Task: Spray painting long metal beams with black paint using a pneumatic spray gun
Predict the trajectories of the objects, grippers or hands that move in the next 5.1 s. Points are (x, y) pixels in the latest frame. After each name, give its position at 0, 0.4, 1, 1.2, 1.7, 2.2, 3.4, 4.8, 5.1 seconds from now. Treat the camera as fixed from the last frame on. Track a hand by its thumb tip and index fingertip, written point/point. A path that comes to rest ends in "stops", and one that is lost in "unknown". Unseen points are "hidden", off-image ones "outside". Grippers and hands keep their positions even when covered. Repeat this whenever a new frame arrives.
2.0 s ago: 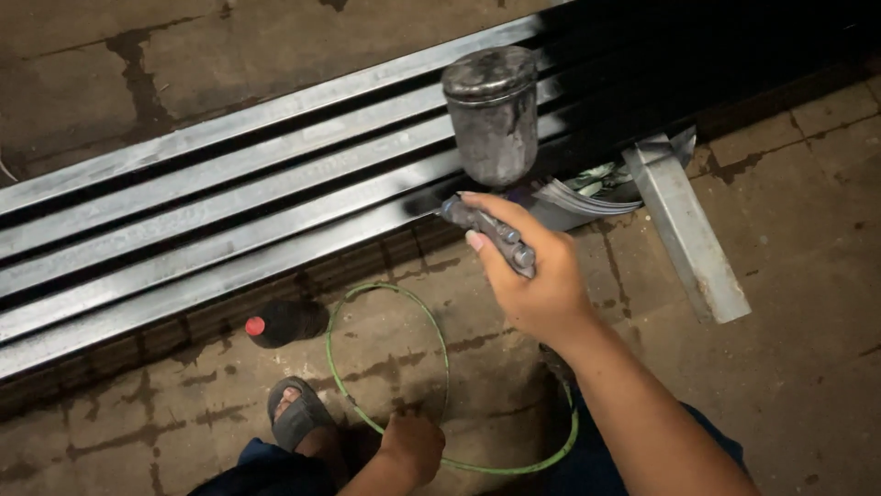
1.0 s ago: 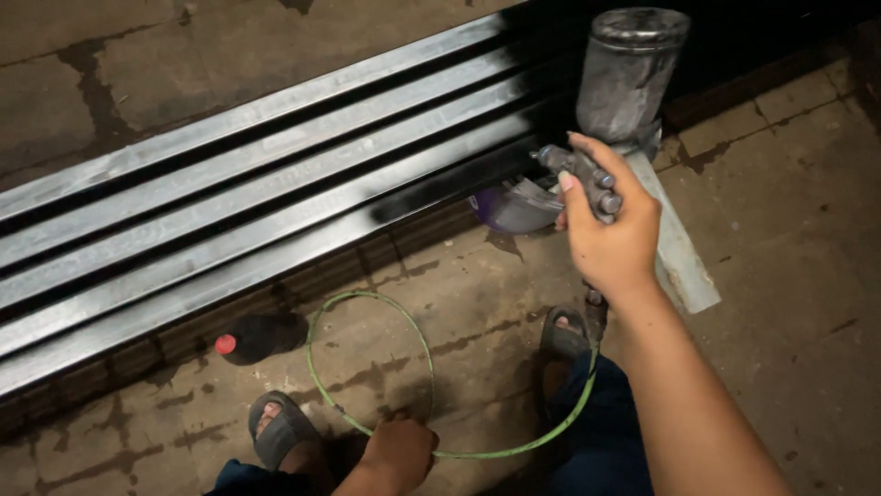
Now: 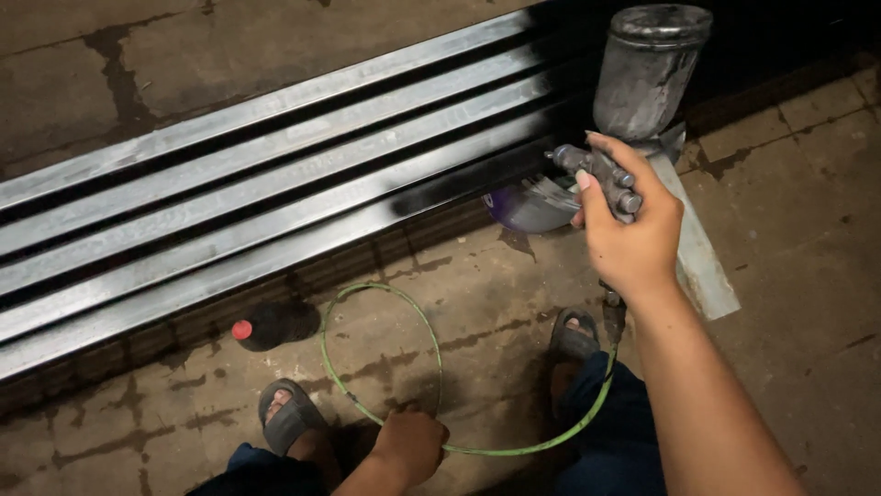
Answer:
metal spray gun with paint cup: (611, 163) (568, 177) (505, 196) (486, 199) (458, 210) (505, 194) (628, 159) (618, 159) (589, 166)
left hand: (441, 452)/(434, 451) (436, 455)/(429, 453) (420, 456)/(416, 459) (418, 458)/(419, 449) (418, 462)/(423, 435) (420, 459)/(420, 444) (436, 454)/(430, 456) stops
right hand: (583, 173)/(587, 140) (546, 192)/(547, 156) (483, 212)/(478, 176) (466, 217)/(459, 180) (443, 236)/(434, 197) (484, 215)/(478, 178) (601, 169)/(607, 132) (588, 172)/(595, 134) (562, 182)/(567, 142)

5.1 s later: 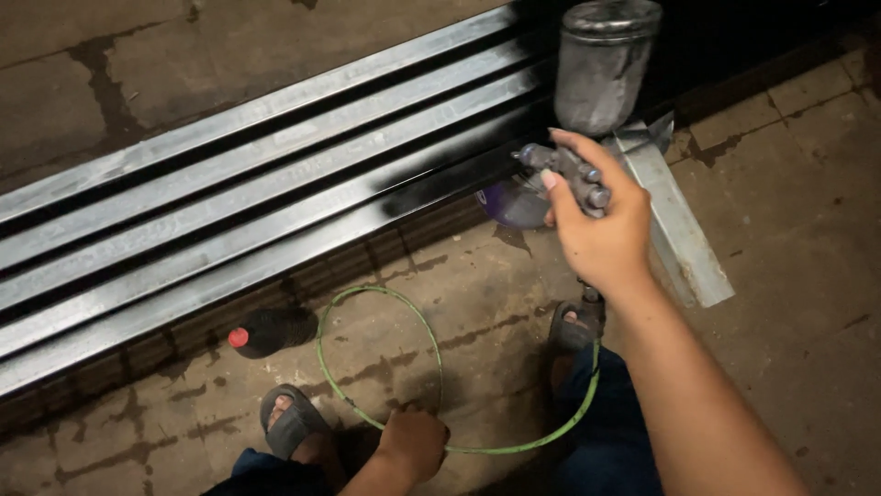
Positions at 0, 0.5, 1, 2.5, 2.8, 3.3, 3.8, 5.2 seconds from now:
metal spray gun with paint cup: (575, 158) (518, 178) (484, 186) (505, 186) (558, 167) (645, 130) (609, 144) (512, 172)
left hand: (443, 451)/(435, 450) (422, 453)/(424, 456) (421, 454)/(424, 451) (423, 459)/(419, 456) (424, 458)/(421, 462) (442, 445)/(443, 448) (451, 450)/(442, 450) (425, 457)/(428, 454)
right hand: (549, 175)/(552, 135) (494, 195)/(492, 159) (463, 207)/(458, 169) (485, 204)/(478, 166) (535, 180)/(537, 141) (626, 136)/(633, 102) (585, 151)/(588, 115) (488, 187)/(484, 150)

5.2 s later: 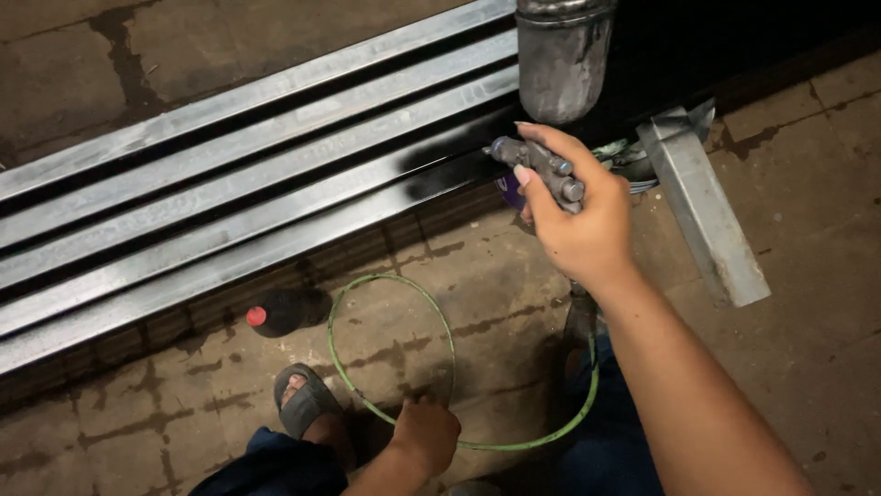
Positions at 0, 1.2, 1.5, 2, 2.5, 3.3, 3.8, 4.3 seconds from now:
metal spray gun with paint cup: (548, 156) (473, 174) (499, 162) (542, 149) (579, 137) (651, 118) (715, 113) (739, 131)
left hand: (437, 443)/(439, 440) (437, 455)/(435, 437) (436, 457)/(430, 449) (436, 451)/(439, 435) (434, 448)/(434, 442) (441, 445)/(442, 431) (459, 435)/(454, 433) (472, 439)/(464, 438)
right hand: (522, 170)/(519, 131) (455, 192)/(445, 153) (475, 177)/(471, 136) (518, 161)/(515, 120) (556, 146)/(558, 104) (628, 125)/(639, 84) (701, 114)/(719, 79) (715, 133)/(736, 105)

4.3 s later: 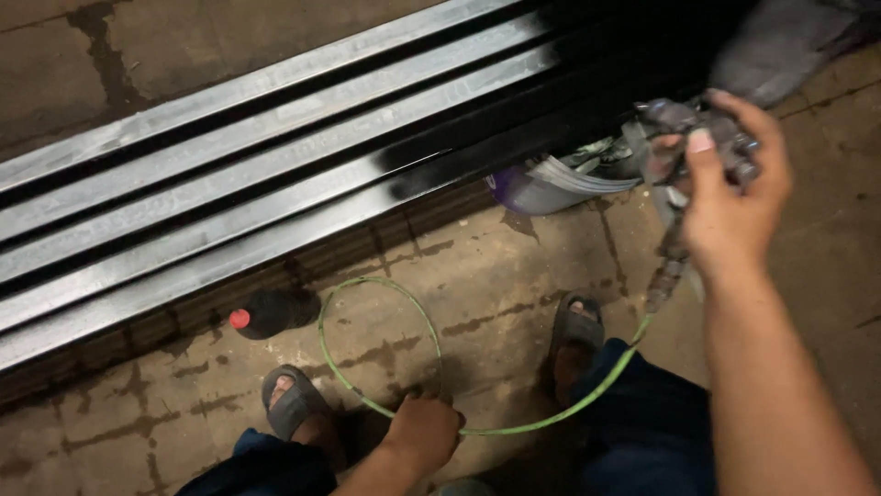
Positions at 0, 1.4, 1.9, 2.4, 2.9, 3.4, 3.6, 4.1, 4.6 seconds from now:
metal spray gun with paint cup: (719, 127) (583, 94) (514, 117) (465, 137) (462, 143) (507, 122) (531, 117) (582, 99) (635, 85)
green air hose: (355, 391) (353, 389) (347, 401) stops
left hand: (459, 436)/(451, 436) (448, 425)/(449, 430) (440, 440)/(437, 429) (430, 441)/(434, 431) (431, 439)/(433, 430) (430, 437)/(430, 428) (431, 438)/(431, 433) (442, 444)/(430, 440) (448, 436)/(443, 432)
right hand: (696, 129)/(716, 101) (557, 104)/(556, 64) (493, 131)/(487, 90) (447, 157)/(434, 116) (443, 159)/(433, 118) (488, 137)/(483, 97) (511, 128)/(508, 89) (560, 106)/(563, 69) (613, 88)/(623, 49)

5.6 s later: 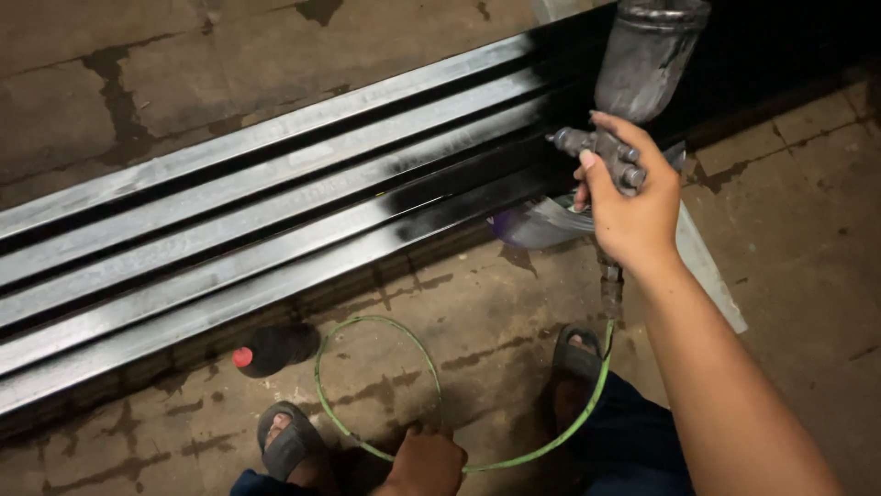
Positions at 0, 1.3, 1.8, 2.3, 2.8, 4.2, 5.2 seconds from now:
metal spray gun with paint cup: (614, 146) (482, 185) (465, 194) (510, 176) (559, 158) (699, 123) (634, 132)
green air hose: (354, 438) (346, 447) (342, 453) (342, 451) (348, 450) (367, 418) (366, 425)
left hand: (456, 478)/(452, 473) (443, 492)/(441, 477) (442, 489)/(443, 474) (442, 482)/(435, 473) (444, 473)/(443, 459) (464, 456)/(467, 454) (462, 461)/(470, 459)
right hand: (590, 151)/(590, 118) (463, 203)/(456, 164) (451, 213)/(441, 173) (492, 190)/(485, 153) (539, 168)/(540, 132) (685, 122)/(690, 92) (613, 135)/(616, 103)

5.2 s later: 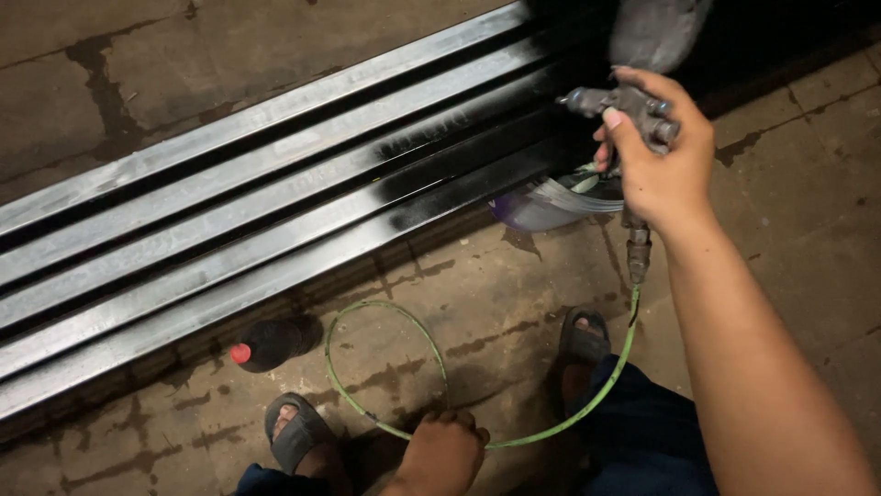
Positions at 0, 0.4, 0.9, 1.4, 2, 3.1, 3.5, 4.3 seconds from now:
metal spray gun with paint cup: (636, 105) (676, 83) (634, 97) (585, 110) (532, 127) (447, 162) (492, 141) (608, 103)
green air hose: (370, 416) (367, 420) (369, 416) (367, 420) (362, 429) (358, 438) stops
left hand: (468, 449)/(475, 447) (466, 448)/(475, 443) (466, 450)/(475, 448) (465, 452)/(474, 450) (462, 461)/(471, 455) (457, 470)/(459, 462) (456, 474)/(459, 467) (467, 464)/(467, 462)
right hand: (613, 108)/(617, 73) (654, 92)/(663, 52) (608, 104)/(612, 66) (563, 118)/(559, 79) (512, 139)/(506, 99) (429, 180)/(414, 141) (473, 153)/(465, 113) (588, 108)/(593, 66)

